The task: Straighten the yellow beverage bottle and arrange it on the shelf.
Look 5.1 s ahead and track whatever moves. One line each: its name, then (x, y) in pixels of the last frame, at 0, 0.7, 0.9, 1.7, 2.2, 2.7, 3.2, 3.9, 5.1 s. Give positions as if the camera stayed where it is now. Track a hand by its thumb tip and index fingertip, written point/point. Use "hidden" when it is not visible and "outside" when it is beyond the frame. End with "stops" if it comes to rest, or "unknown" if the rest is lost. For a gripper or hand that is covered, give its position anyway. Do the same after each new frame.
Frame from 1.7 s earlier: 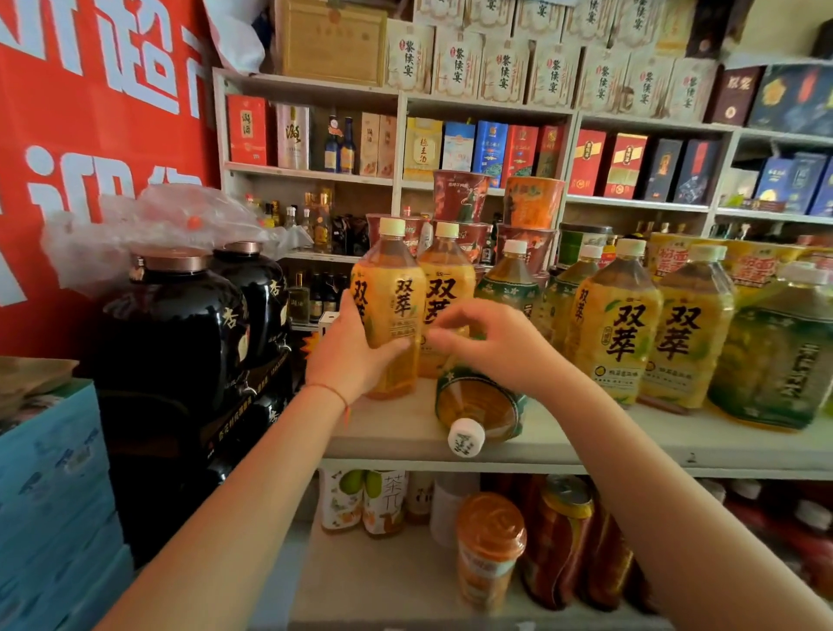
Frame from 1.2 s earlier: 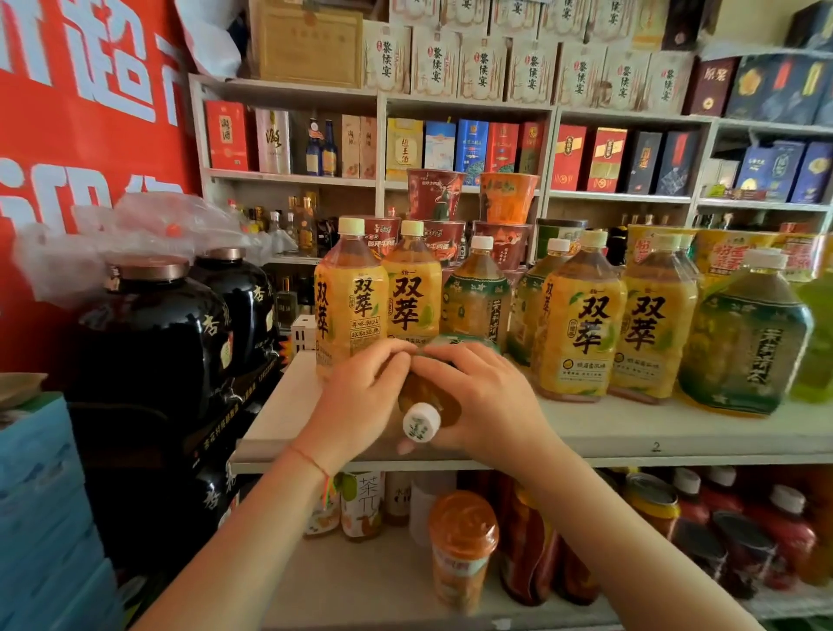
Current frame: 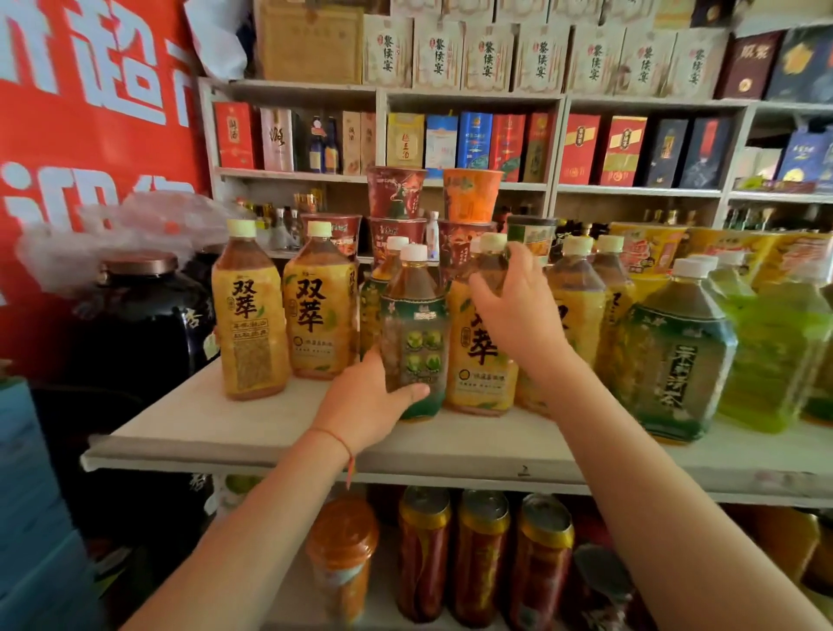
yellow tea bottle: (250, 312) (250, 312) (250, 312) (250, 312) (242, 307) (232, 307) stops
yellow tea bottle: (483, 332) (493, 348) (497, 360) (388, 355) (289, 330) (284, 325) stops
yellow tea bottle: (573, 323) (573, 323) (573, 323) (573, 323) (573, 323) (573, 323) (553, 339) (479, 356) (360, 346)
dark green tea bottle: (415, 338) (413, 341) (420, 343) (397, 335) (381, 330) (381, 330) (430, 332) (440, 291) (484, 330)
left hand: (430, 382)/(399, 347) (415, 315)/(385, 290) (443, 313)/(406, 302) (304, 308)/(311, 301) (266, 329)/(219, 264) (298, 293)/(304, 272) (467, 317)/(385, 266) (432, 277)/(450, 295) (483, 347)/(484, 311)
right hand: (472, 274)/(502, 245) (465, 244)/(475, 288) (468, 245)/(472, 285) (380, 261)/(387, 273) (277, 244)/(307, 255) (446, 257)/(473, 223) (528, 302)/(581, 279) (480, 366)/(489, 322) (452, 344)/(516, 281)

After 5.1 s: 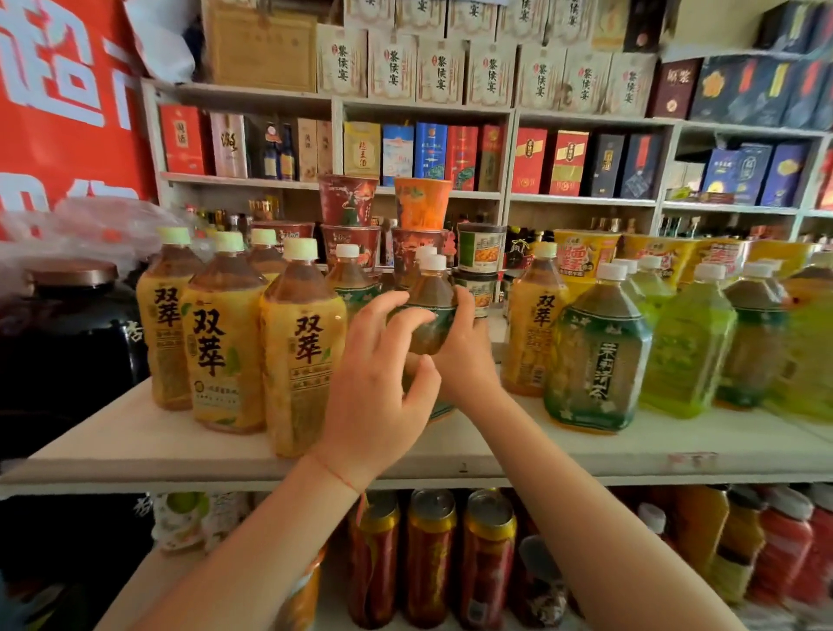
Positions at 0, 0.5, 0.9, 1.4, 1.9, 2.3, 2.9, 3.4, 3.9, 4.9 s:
yellow tea bottle: (305, 354) (305, 354) (305, 354) (305, 354) (305, 354) (305, 354) (305, 354) (305, 354) (305, 354) (323, 343)
yellow tea bottle: (535, 323) (535, 323) (535, 323) (535, 323) (535, 323) (535, 323) (535, 323) (538, 329) (569, 335) (415, 356)
dark green tea bottle: (429, 333) (491, 340) (489, 339) (489, 340) (510, 337) stops
dark green tea bottle: (351, 293) (350, 308) (362, 320) (413, 342) (452, 339) (441, 342) stops
dark green tea bottle: (599, 351) (599, 351) (599, 351) (599, 351) (592, 352) (594, 356) (678, 361) stops
left hand: (420, 349)/(422, 315) (388, 292)/(330, 252) (400, 300)/(349, 274) (448, 331)/(393, 276) (494, 342)/(429, 287) (514, 338)/(472, 282) (555, 314)/(525, 283) (541, 312)/(527, 276) (532, 313)/(522, 276) (359, 323)/(290, 277)
right hand: (397, 348)/(458, 285) (459, 344)/(525, 280) (460, 345)/(524, 281) (459, 342)/(529, 281) (574, 313)/(621, 289) (573, 334)/(613, 292) (685, 301)/(705, 279) (543, 258)/(567, 235) (580, 276)/(593, 267) (407, 217)/(409, 230)

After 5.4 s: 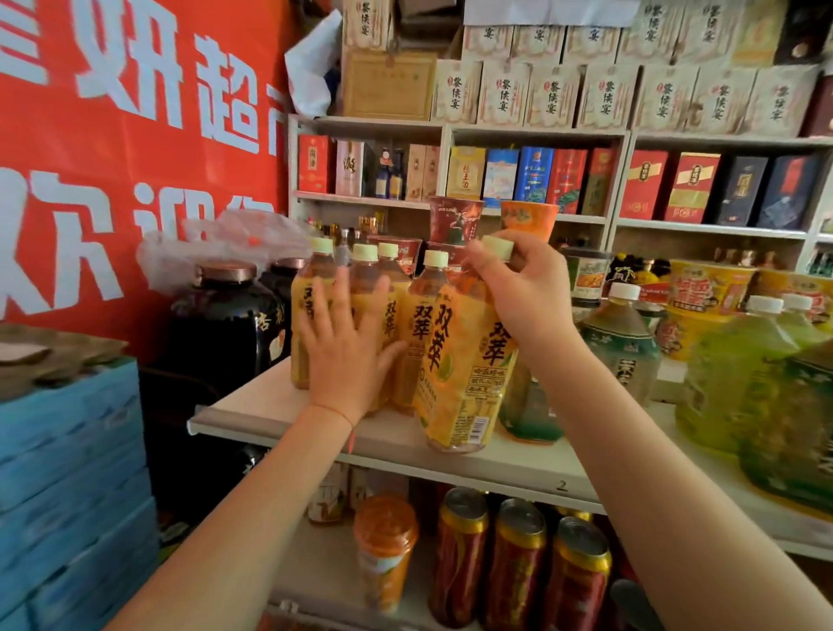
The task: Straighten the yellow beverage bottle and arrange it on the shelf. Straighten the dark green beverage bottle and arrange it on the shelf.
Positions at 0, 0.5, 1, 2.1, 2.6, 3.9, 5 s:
yellow tea bottle: (364, 328) (341, 334) (325, 330) (317, 320) (317, 320) hidden hidden
yellow tea bottle: (469, 351) (409, 342) (390, 345) (360, 343) stops
dark green tea bottle: (794, 423) (794, 423) (794, 423) (794, 423) (798, 414) (635, 377) (635, 377)
light green tea bottle: (816, 362) (816, 362) (816, 362) (816, 362) (816, 362) (816, 362) (773, 381)
left hand: (407, 341)/(377, 278) (295, 332)/(271, 287) (344, 345)/(319, 297) (593, 345)/(593, 295) (670, 370)/(642, 302) (786, 383)/(801, 336) outside/(739, 314)
right hand: (468, 237)/(475, 242) (396, 234)/(403, 238) (371, 244)/(380, 246) (662, 317)/(692, 280) (785, 337)/(807, 329) outside outside

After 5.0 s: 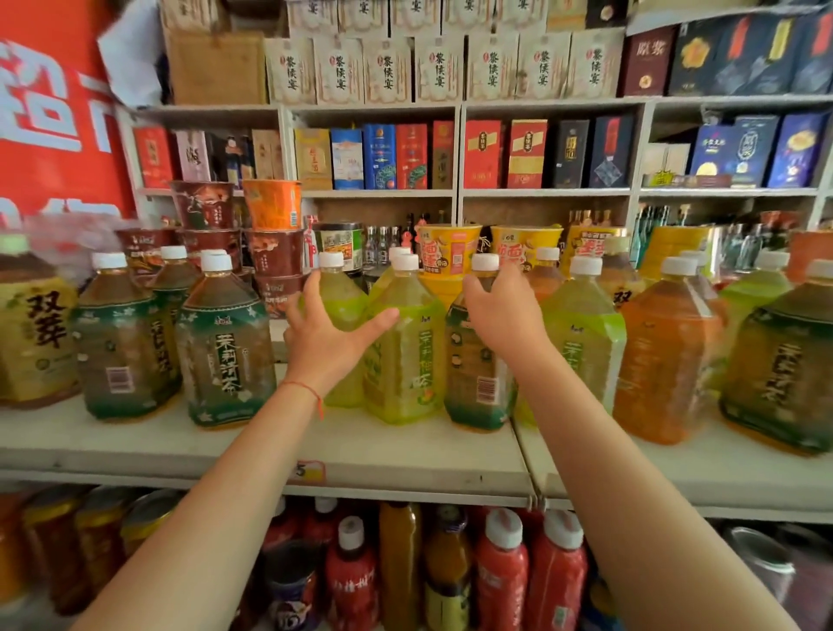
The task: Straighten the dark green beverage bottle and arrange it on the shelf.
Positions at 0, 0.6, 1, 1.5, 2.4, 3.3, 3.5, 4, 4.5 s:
dark green tea bottle: (225, 343) (225, 343) (225, 343) (235, 344) (192, 351) stops
dark green tea bottle: (480, 346) (438, 359) (374, 357) (310, 318) (290, 323) stops
light green tea bottle: (405, 343) (405, 343) (501, 329) (486, 336) stops
light green tea bottle: (337, 332) (352, 334) (436, 368) (420, 336) (420, 336) (420, 336) (420, 336) (420, 336) (400, 340)
light green tea bottle: (577, 343) (577, 343) (577, 343) (577, 343) (577, 343) (576, 350) (572, 351) (576, 367) (533, 354)
orange drink bottle: (669, 354) (669, 354) (669, 354) (669, 354) (669, 354) (669, 356) (661, 355) (689, 353) (689, 353)
left hand: (396, 311)/(318, 271) (377, 287)/(333, 273) (346, 286)/(383, 314) (271, 342)/(248, 286) (349, 321)/(365, 326) (640, 345)/(611, 285) (633, 335)/(606, 282) (610, 362)/(576, 283) (437, 340)/(402, 270)
right hand: (472, 272)/(487, 275) (398, 259)/(410, 274) (339, 256)/(350, 269) (279, 245)/(286, 249) (429, 257)/(416, 247) (658, 285)/(657, 294) (651, 291)/(662, 285) (570, 342)/(577, 291) (506, 322)/(553, 283)

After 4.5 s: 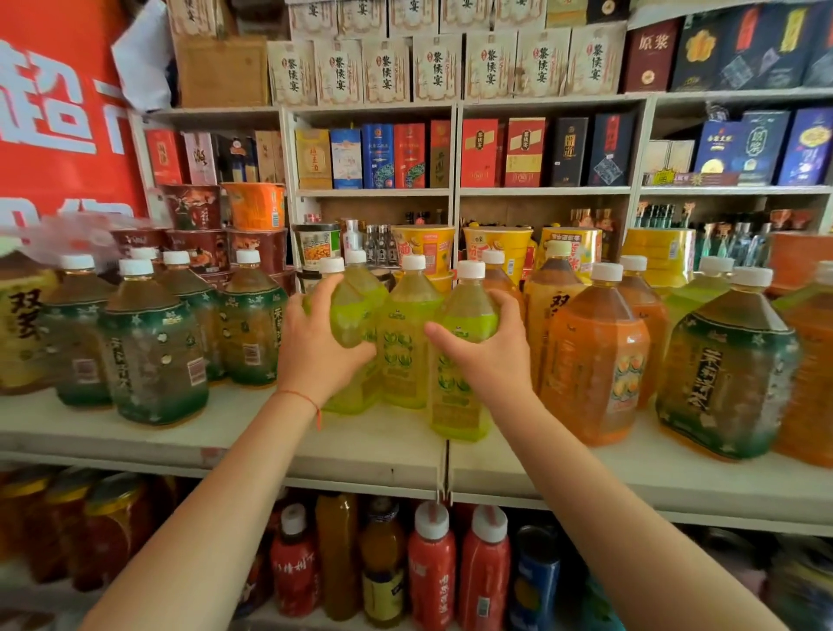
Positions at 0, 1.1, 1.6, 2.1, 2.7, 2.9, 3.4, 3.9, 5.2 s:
dark green tea bottle: (728, 367) (728, 367) (695, 364) (747, 368) (707, 366) (702, 368) (683, 364) (685, 366) (677, 360)
light green tea bottle: (465, 354) (446, 337) stops
light green tea bottle: (696, 302) (696, 302) (696, 302) (696, 302) (696, 302) (696, 302) (694, 332) (742, 361) (599, 363)
orange drink bottle: (596, 358) (596, 358) (604, 356) (579, 355) stops
orange drink bottle: (810, 371) (810, 371) (810, 371) (810, 371) outside outside stops
left hand: (374, 339)/(341, 272) (578, 343)/(556, 300) (647, 335)/(574, 277) (737, 317)/(711, 271) (761, 352)/(711, 292) (762, 351)/(718, 300) (740, 358)/(713, 315) (732, 320)/(710, 310) (581, 318)/(577, 308)
right hand: (426, 323)/(484, 286) (669, 286)/(704, 248) (679, 305)/(693, 301) outside (819, 334)/outside outside (673, 326)/(725, 292) (724, 347)/(801, 294) (615, 240)/(600, 281)

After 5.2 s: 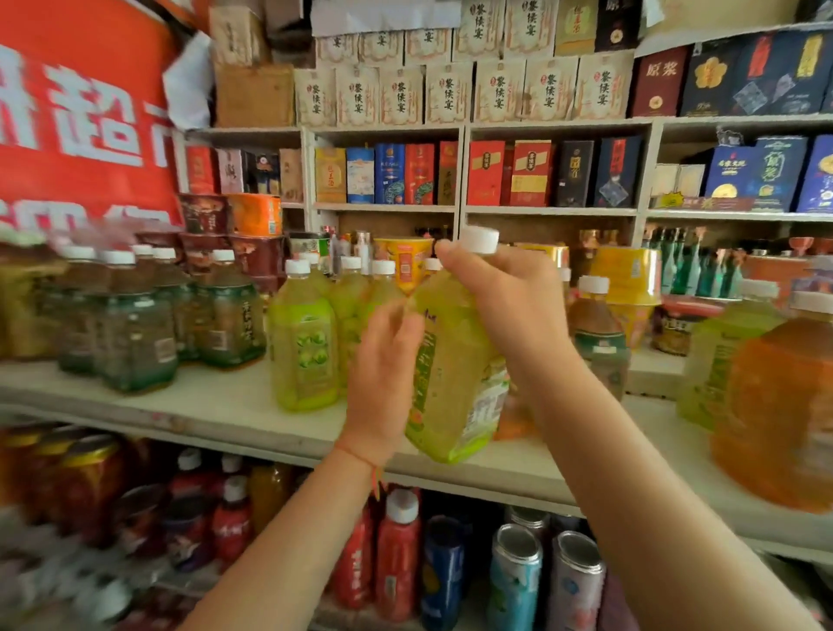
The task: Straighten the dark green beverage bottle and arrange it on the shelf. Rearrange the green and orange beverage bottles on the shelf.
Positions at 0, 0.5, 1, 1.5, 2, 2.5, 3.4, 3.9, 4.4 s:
light green tea bottle: (458, 354) (223, 321) (236, 342) (222, 345) stops
light green tea bottle: (724, 354) (724, 354) (724, 354) (724, 354) (724, 354) (724, 354) (720, 372) (678, 327) (348, 344)
orange drink bottle: (784, 403) (784, 403) (784, 403) (784, 403) (761, 406) (635, 368) (646, 375) stops
left hand: (423, 309)/(434, 303) (249, 332)/(167, 274) (234, 324)/(194, 281) (413, 299)/(421, 313) (633, 318)/(599, 297) (608, 317)/(585, 310) (605, 323)/(587, 311) (515, 302)/(535, 292) (350, 335)/(318, 287)
right hand: (439, 242)/(446, 279) (198, 234)/(210, 284) (262, 305)/(261, 272) (462, 294)/(454, 296) (764, 315)/(825, 285) (632, 290)/(622, 310) (697, 308)/(704, 327) (693, 210)/(715, 204) (339, 275)/(349, 288)

